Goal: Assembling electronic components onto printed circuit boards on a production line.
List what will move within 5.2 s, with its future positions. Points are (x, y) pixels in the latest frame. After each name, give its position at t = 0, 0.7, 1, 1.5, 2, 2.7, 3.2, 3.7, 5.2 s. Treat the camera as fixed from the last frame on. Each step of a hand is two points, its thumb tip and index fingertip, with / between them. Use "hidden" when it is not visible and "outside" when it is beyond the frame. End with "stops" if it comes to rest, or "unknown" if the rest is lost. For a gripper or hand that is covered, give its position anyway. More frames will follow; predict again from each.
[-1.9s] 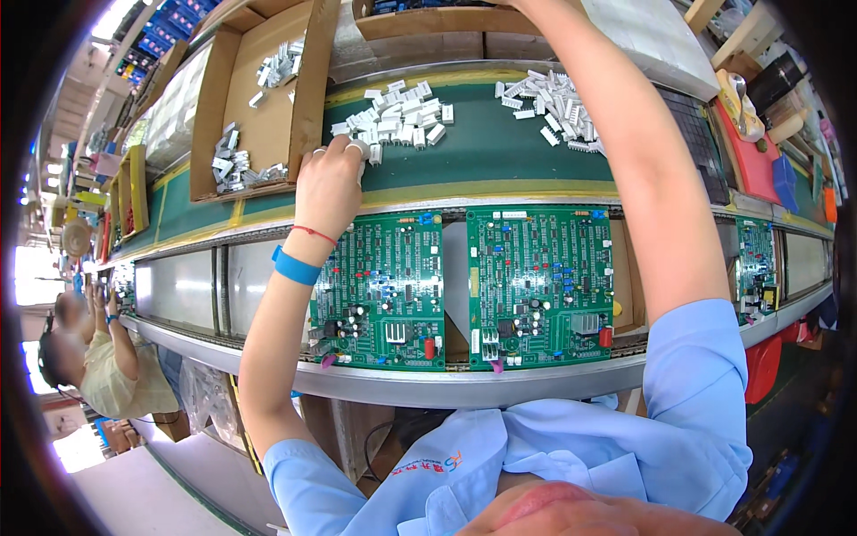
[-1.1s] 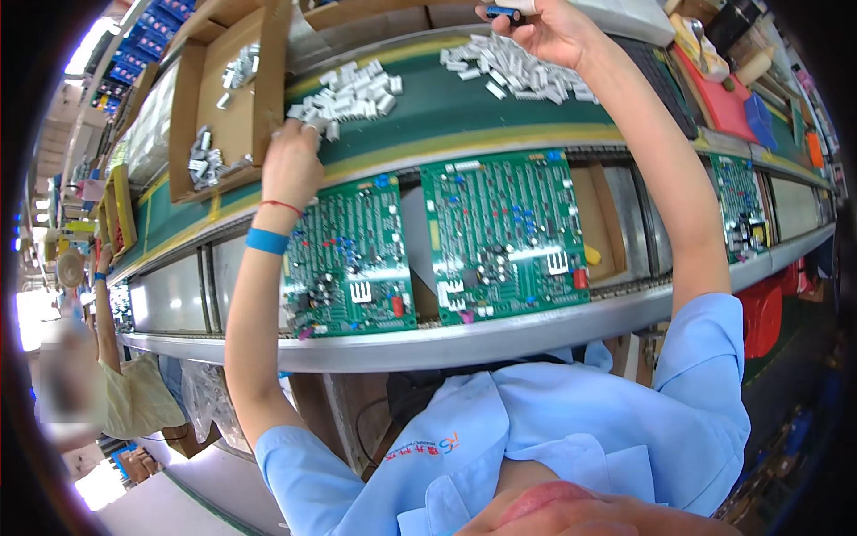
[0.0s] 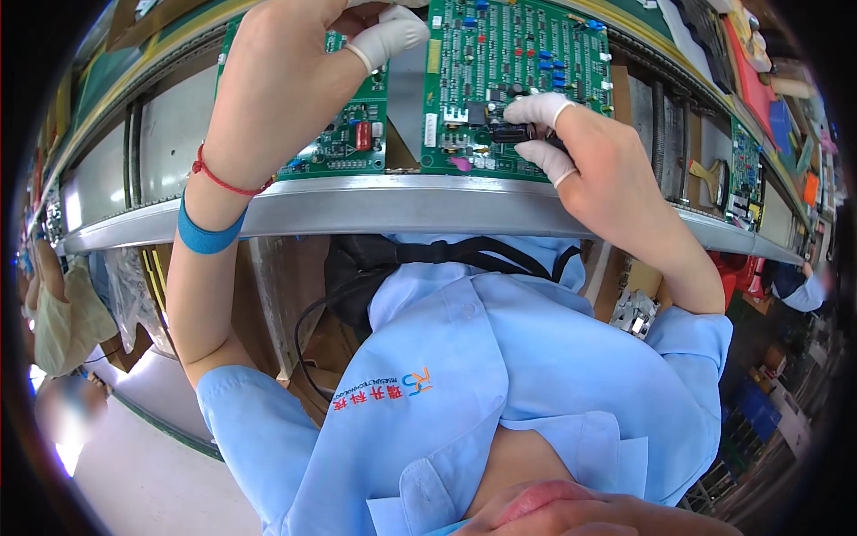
black and blue capacitor: (513, 133) (483, 138) hidden hidden hidden hidden (488, 137) stops
black and blue capacitor: hidden hidden hidden hidden hidden hidden (623, 75) (595, 73) (495, 78)
white plastic connector: (406, 19) (413, 54) (515, 137) (500, 155) (490, 156) (506, 167) stops
left hand: (420, 28)/(411, 0) (396, 66)/(408, 30) (494, 144)/(505, 117) (479, 152)/(485, 138) (472, 153)/(471, 138) (482, 161)/(511, 114) outside outside (253, 162)/(255, 152)
right hand: (528, 150)/(522, 117) (509, 164)/(505, 126) (575, 49)/(562, 14) (627, 52)/(601, 18) (617, 50)/(583, 19) (617, 61)/(585, 12) (641, 65)/(585, 46) (614, 72)/(581, 55) (512, 78)/(484, 54)

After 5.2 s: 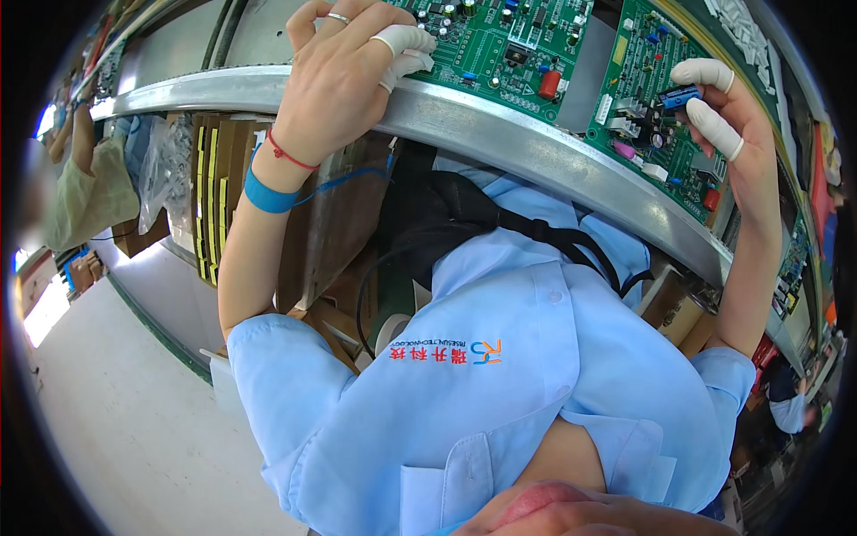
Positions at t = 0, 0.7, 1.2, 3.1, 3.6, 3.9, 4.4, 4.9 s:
black and blue capacitor: (679, 98) (654, 86) (434, 32) hidden hidden hidden hidden hidden
left hand: (416, 53)/(423, 45) (420, 63)/(439, 52) (308, 35)/(287, 4) (196, 124)/(200, 104) (210, 152)/(205, 145) (201, 145)/(194, 141) (195, 116)/(197, 100) (169, 145)/(157, 115)
right hand: (695, 105)/(674, 74) (671, 93)/(648, 59) (470, 34)/(447, 14) unknown

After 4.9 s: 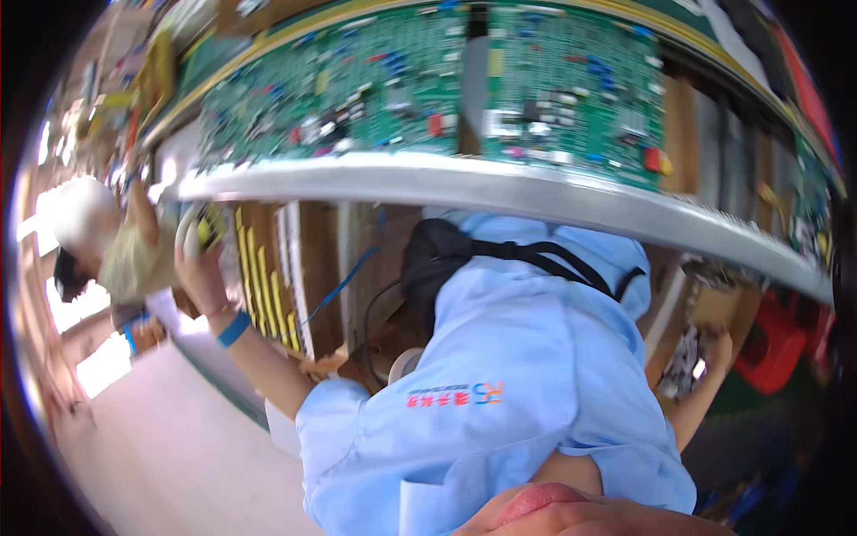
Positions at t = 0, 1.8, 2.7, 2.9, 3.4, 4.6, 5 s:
yellow transformer: hidden (460, 97) (594, 127) (592, 129) (593, 136) (584, 113) (584, 115)
left hand: (210, 234)/(196, 214) (482, 137)/(459, 41) (564, 142)/(639, 81) (563, 142)/(639, 83) (579, 142)/(656, 94) (558, 127)/(622, 74) (572, 135)/(622, 77)
right hand: (706, 334)/(709, 327) (637, 70)/(632, 40) (767, 287)/(780, 301) (777, 314)/(786, 337) (769, 388)/(772, 416) (778, 318)/(784, 346) (764, 340)/(771, 358)

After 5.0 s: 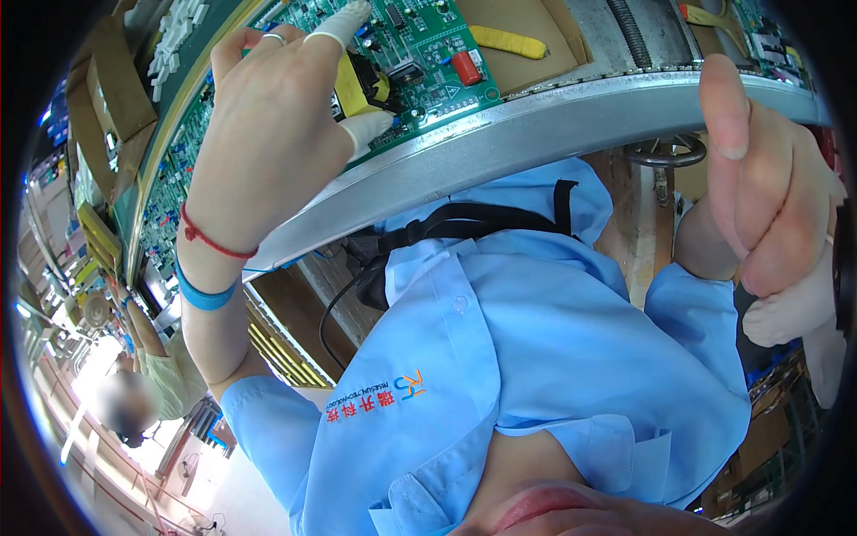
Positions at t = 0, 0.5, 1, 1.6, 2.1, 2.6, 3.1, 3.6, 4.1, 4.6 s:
green circuit board: (382, 56) (382, 56) outside outside stops
green circuit board: (183, 158) (183, 158) (183, 158) (225, 167) (254, 137) (376, 48) (371, 53) stops
yellow transformer: (359, 84) (410, 79) (569, 27) (719, 28) stops
yellow transformer: hidden hidden hidden hidden hidden hidden hidden hidden (249, 317) (195, 337)
silver heat sink with transistor: hidden hidden hidden hidden hidden hidden hidden (298, 151) (323, 142) (307, 146)
left hand: (366, 111)/(372, 9) (398, 91)/(402, 4) (522, 54)/(524, 12) (193, 178)/(165, 172) (218, 157)/(192, 137) (378, 71)/(320, 53) (201, 324)/(192, 327) (267, 325)/(260, 327) (262, 324)/(250, 310) (196, 343)/(184, 310)
right hand: (751, 277)/(776, 282) (434, 300)/(444, 272) (487, 152)/(453, 121) (648, 76)/(632, 41) (720, 187)/(727, 186) (734, 168)/(733, 176) unknown

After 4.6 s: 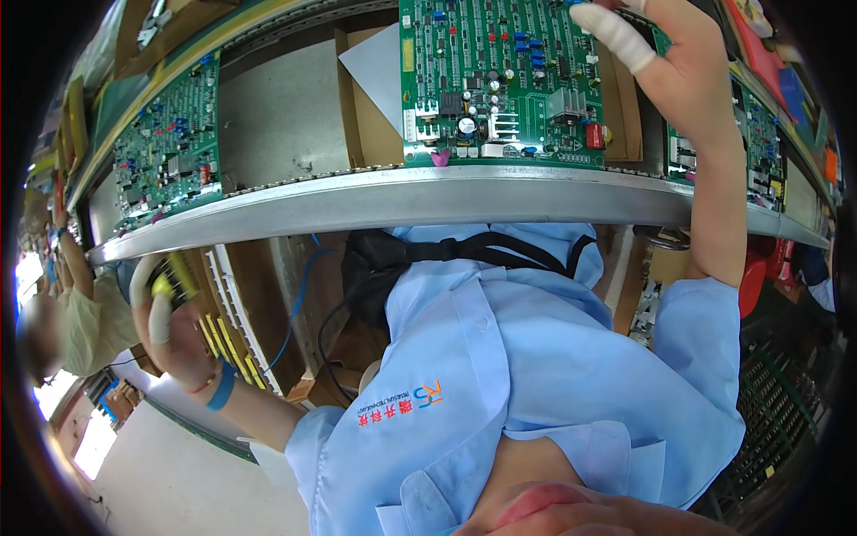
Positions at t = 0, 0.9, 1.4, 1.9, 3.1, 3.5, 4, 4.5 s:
green circuit board: (502, 80) (502, 80) (502, 80) (502, 80) (596, 89) (625, 83) (725, 126) (747, 132)
green circuit board: (167, 147) (167, 147) (167, 147) (167, 147) (167, 147) (167, 147) (167, 147) (195, 151)
yellow transformer: (170, 283) (512, 100) (512, 108) (503, 119) (768, 174) stops
left hand: (159, 292)/(152, 246) (492, 119)/(573, 14) (480, 123)/(576, 55) (490, 134)/(580, 65) (510, 83)/(477, 22) (402, 63)/outside (97, 197)/(92, 206) (118, 222)/(117, 225)

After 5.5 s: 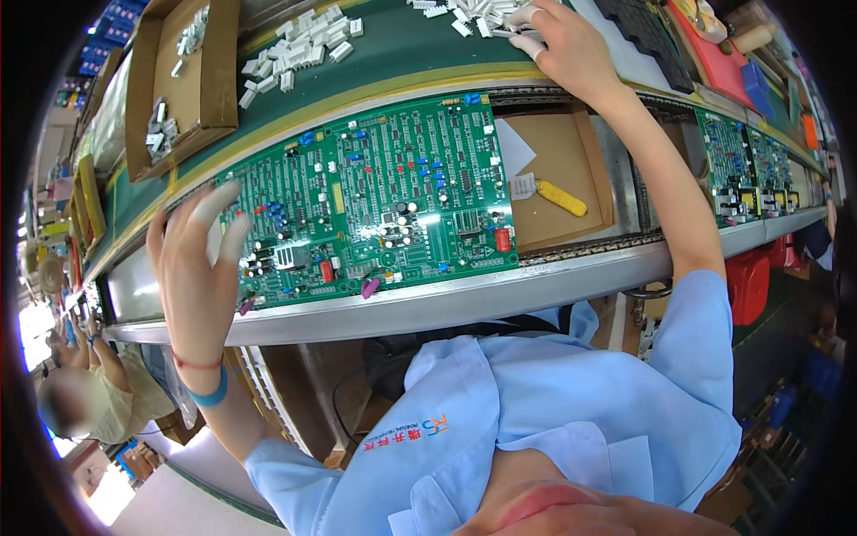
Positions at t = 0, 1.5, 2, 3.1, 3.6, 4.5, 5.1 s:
long white plastic connector: (516, 27) (379, 93) (367, 115) (402, 110) stops
white plastic connector: hidden (236, 124) (232, 183) (379, 255) stops
left hand: (240, 218)/(231, 191) (231, 137)/(248, 130) (226, 183)/(236, 164) (375, 256)/(363, 263) (359, 209)/(333, 229) (246, 45)/(242, 41) (225, 291)/(221, 295)
right hand: (524, 40)/(530, 28) (393, 92)/(391, 83) (381, 104)/(379, 103) (498, 35)/(497, 21) (516, 37)/(521, 33) (515, 47)/(498, 37) (501, 32)/(501, 22)

